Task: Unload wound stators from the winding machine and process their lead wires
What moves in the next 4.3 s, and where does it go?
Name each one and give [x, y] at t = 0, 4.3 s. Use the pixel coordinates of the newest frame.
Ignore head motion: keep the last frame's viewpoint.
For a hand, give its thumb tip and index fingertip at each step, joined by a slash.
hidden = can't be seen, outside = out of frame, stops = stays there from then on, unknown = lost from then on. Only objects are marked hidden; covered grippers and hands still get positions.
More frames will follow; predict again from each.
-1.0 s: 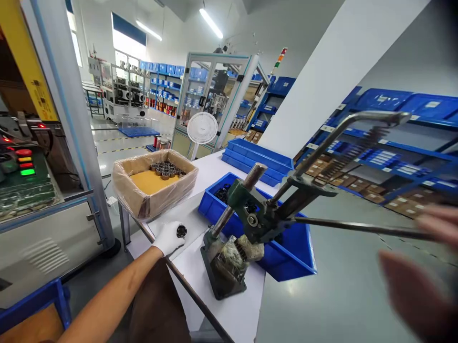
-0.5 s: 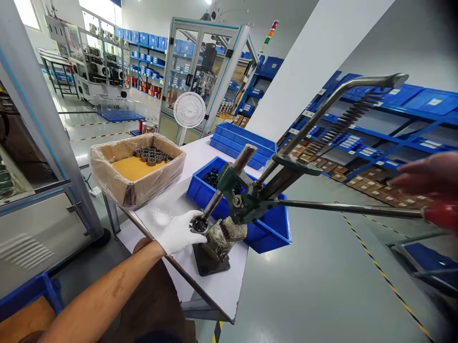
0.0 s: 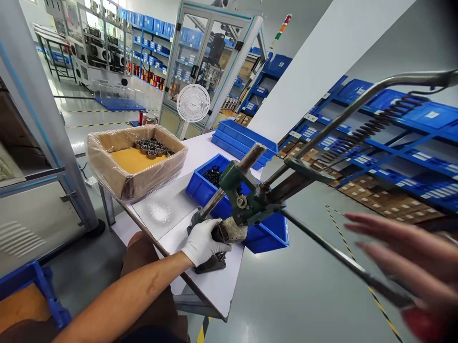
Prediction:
round metal stator: [218, 232] [112, 281]
steel press lever with red grip: [351, 264] [311, 226]
left hand: [232, 249]/[225, 223] [108, 328]/[134, 243]
right hand: [336, 253]/[330, 231] [161, 315]/[165, 291]

